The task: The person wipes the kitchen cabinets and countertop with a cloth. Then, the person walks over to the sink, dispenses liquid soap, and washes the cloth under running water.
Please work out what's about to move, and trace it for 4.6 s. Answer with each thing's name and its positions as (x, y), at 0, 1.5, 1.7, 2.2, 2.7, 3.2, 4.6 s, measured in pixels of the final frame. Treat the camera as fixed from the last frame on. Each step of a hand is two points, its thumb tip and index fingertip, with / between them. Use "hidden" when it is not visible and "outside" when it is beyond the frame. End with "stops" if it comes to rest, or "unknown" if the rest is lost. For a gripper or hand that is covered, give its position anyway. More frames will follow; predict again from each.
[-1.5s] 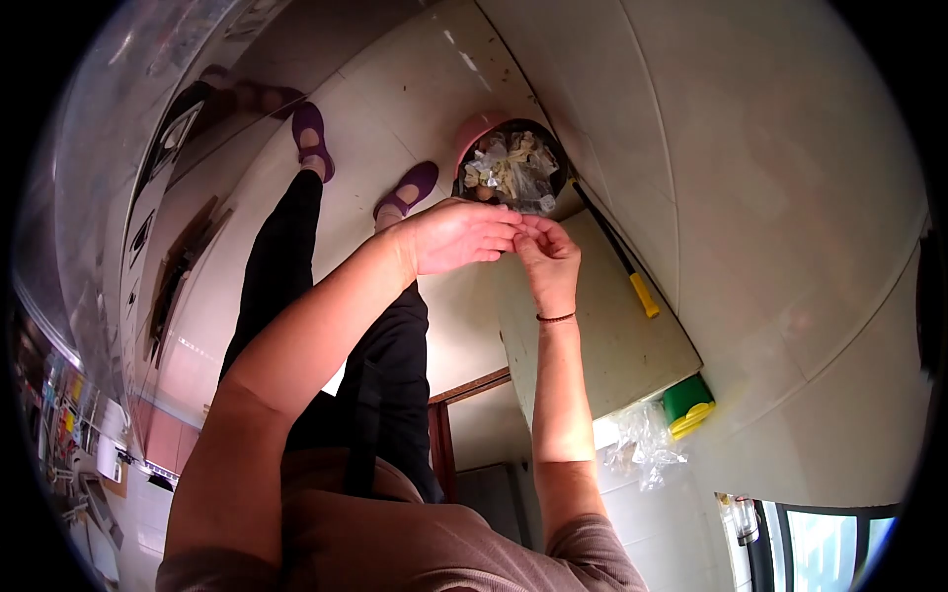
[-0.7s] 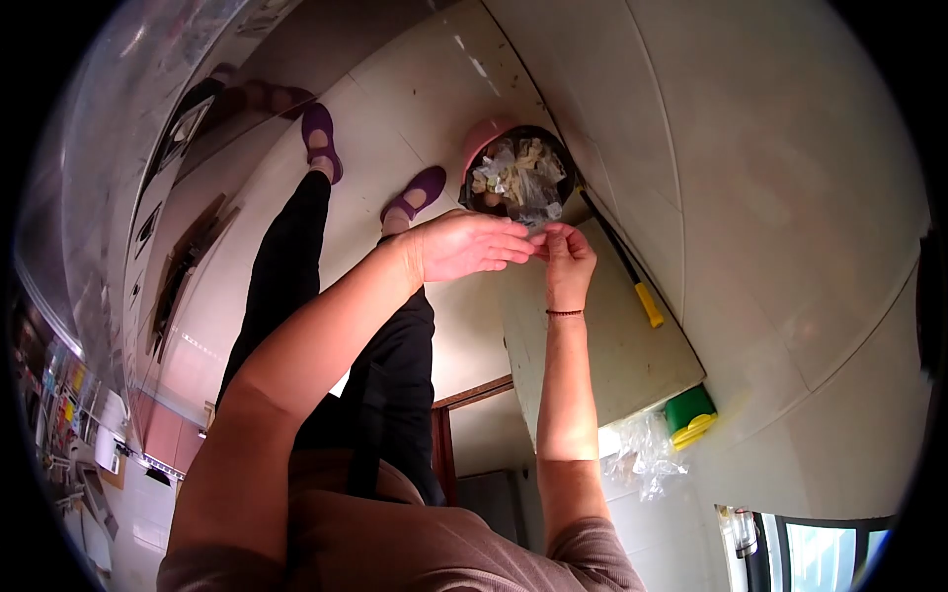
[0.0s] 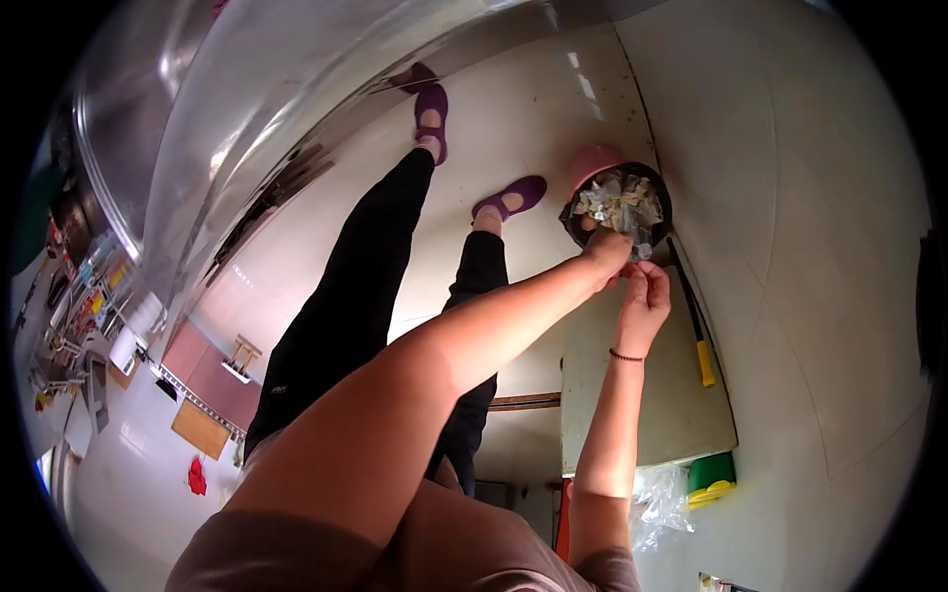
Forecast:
left hand: (631, 234)/(632, 248) (98, 119)/(452, 374) unknown
right hand: (642, 270)/(637, 263) (783, 410)/(754, 316) (837, 504)/(830, 296) unknown

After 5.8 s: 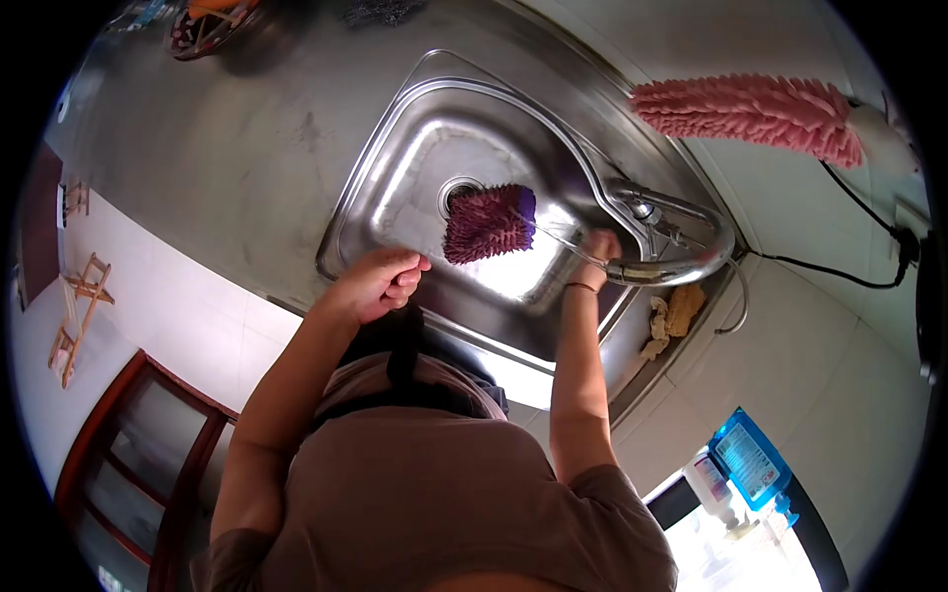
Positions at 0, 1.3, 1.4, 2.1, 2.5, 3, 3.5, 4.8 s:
maroon chenille cloth with purple cuff: (489, 223) (534, 240) (537, 234) (536, 249) (510, 266) (508, 259) (494, 283) (467, 260)
left hand: (415, 256)/(422, 268) (434, 264)/(445, 271) (430, 262)/(440, 267) (412, 251)/(422, 256) (474, 220)/(492, 207) (501, 254)/(517, 239) (499, 260)/(510, 263) (476, 235)/(493, 240)
right hand: (605, 234)/(606, 229) (552, 256)/(558, 232) (555, 256)/(554, 238) (588, 237)/(594, 233) (555, 266)/(549, 257) (522, 251)/(519, 245) (527, 274)/(525, 253) (472, 277)/(471, 239)

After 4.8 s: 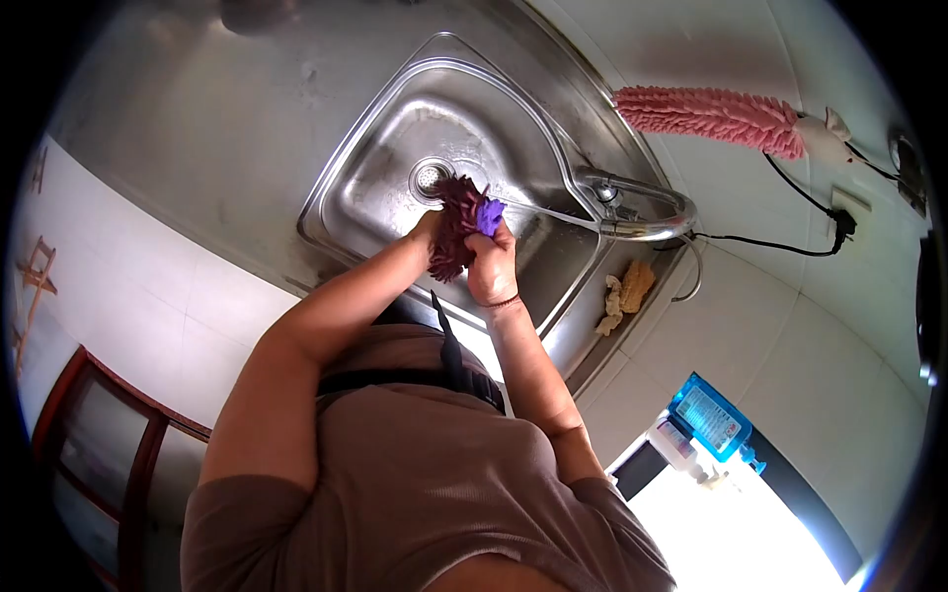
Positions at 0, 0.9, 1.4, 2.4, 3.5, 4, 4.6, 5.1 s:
maroon chenille cloth with purple cuff: (462, 223) (464, 233) (488, 215) (472, 245) (451, 220) (466, 223) (464, 208) (465, 220)
left hand: (464, 204)/(481, 210) (495, 185)/(494, 221) (434, 179)/(464, 201) (458, 196)/(471, 205) (434, 192)/(434, 202) (451, 193)/(462, 199) (452, 181)/(465, 187) (447, 184)/(462, 192)
right hand: (467, 239)/(468, 203) (487, 233)/(478, 212) (525, 217)/(532, 187) (545, 224)/(541, 229) (467, 218)/(462, 205) (489, 191)/(486, 204) (471, 209)/(466, 217) (496, 200)/(495, 195)

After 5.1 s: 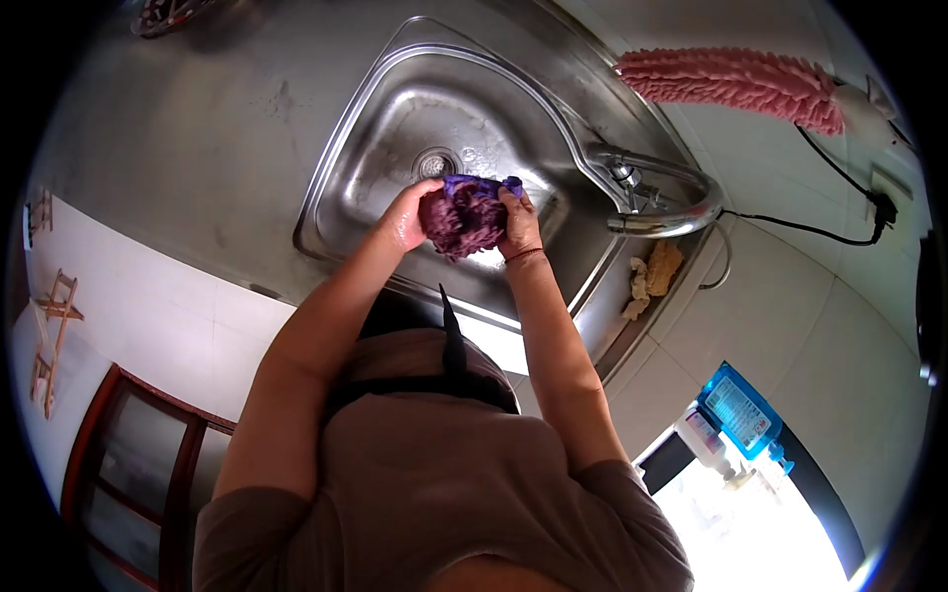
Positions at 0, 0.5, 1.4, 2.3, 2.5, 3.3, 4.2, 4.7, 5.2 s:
maroon chenille cloth with purple cuff: (467, 215) (469, 223) (464, 207) (479, 216) (484, 206) (470, 224) (476, 208) (466, 187) (452, 141)
left hand: (442, 179)/(459, 186) (463, 187)/(475, 191) (429, 172)/(432, 181) (470, 182)/(479, 186) (466, 177)/(474, 181) (476, 163)/(482, 176) (464, 182)/(481, 185) (447, 158)/(453, 162) (457, 152)/(453, 135)
right hand: (499, 189)/(498, 184) (482, 176)/(491, 183) (484, 179)/(484, 185) (500, 187)/(489, 189) (506, 196)/(495, 192) (494, 180)/(498, 188) (494, 188)/(501, 186) (493, 167)/(492, 169) (457, 154)/(461, 148)

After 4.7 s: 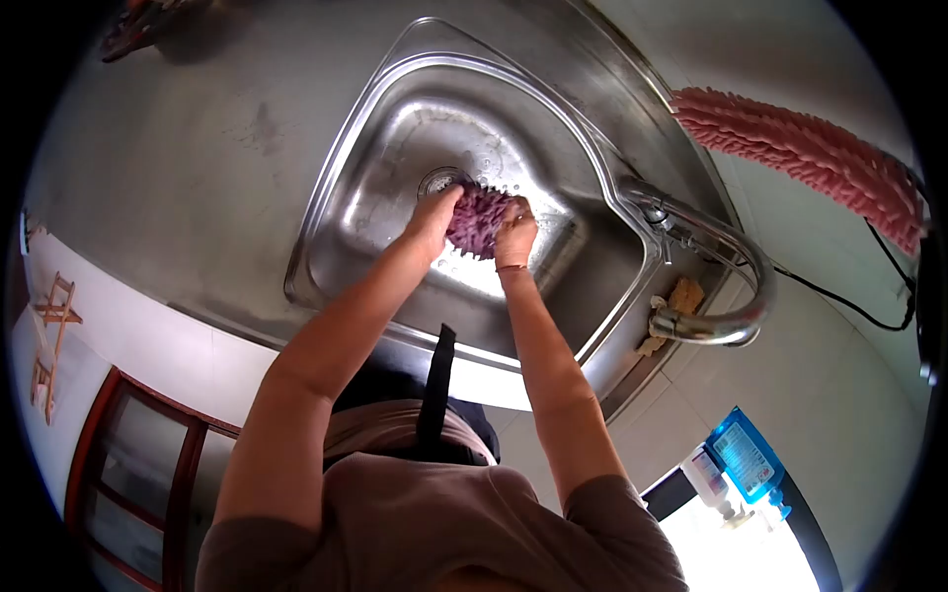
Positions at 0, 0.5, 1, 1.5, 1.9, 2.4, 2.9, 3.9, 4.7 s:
maroon chenille cloth with purple cuff: (480, 221) (464, 163) (475, 182) (480, 183) (472, 196) (481, 210) (490, 224) (502, 207) (501, 226)
left hand: (459, 187)/(465, 190) (470, 177)/(465, 156) (468, 181)/(466, 173) (477, 179)/(474, 177) (467, 194)/(463, 186) (490, 187)/(488, 170) (499, 194)/(502, 179) (501, 200)/(508, 185) (507, 235)/(502, 226)
right hand: (511, 199)/(509, 199) (469, 179)/(473, 170) (482, 191)/(486, 189) (486, 179)/(490, 178) (482, 183)/(485, 174) (498, 183)/(506, 176) (513, 184)/(521, 185) (514, 190)/(525, 186) (516, 234)/(523, 227)

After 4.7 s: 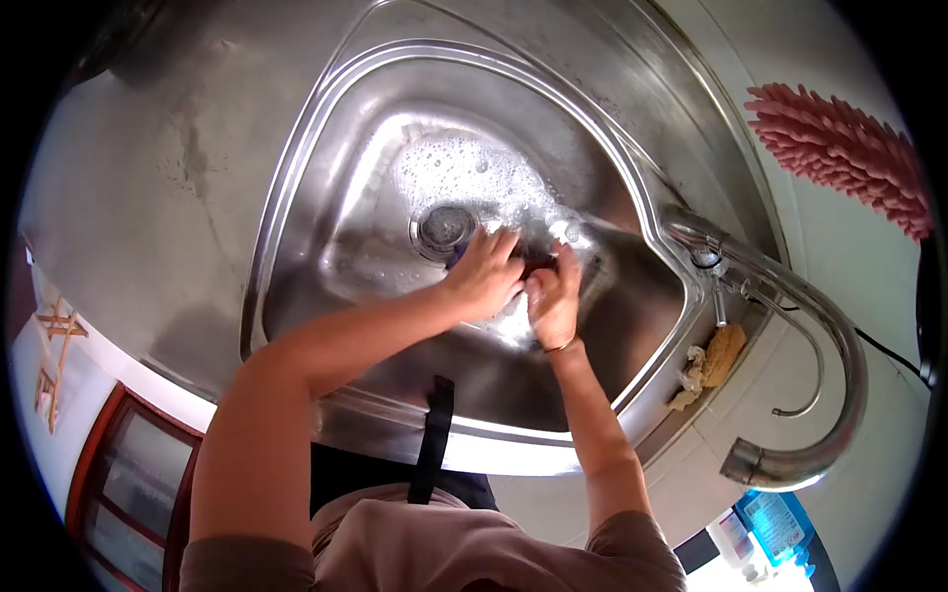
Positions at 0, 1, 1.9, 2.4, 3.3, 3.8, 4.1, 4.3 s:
maroon chenille cloth with purple cuff: (512, 269) (537, 240) (462, 298) (475, 323) (484, 304) (498, 293) (497, 282) (491, 287)
left hand: (519, 281)/(513, 269) (520, 259)/(527, 227) (467, 274)/(493, 284) (473, 277)/(486, 283) (485, 244)/(503, 271) (486, 212)/(522, 218) (483, 205)/(501, 225) (491, 216)/(500, 235)
right hand: (531, 278)/(540, 270) (541, 258)/(546, 243) (446, 348)/(458, 330) (511, 282)/(506, 285) (469, 334)/(469, 327) (511, 311)/(498, 251) (521, 288)/(524, 270) (471, 305)/(497, 290)

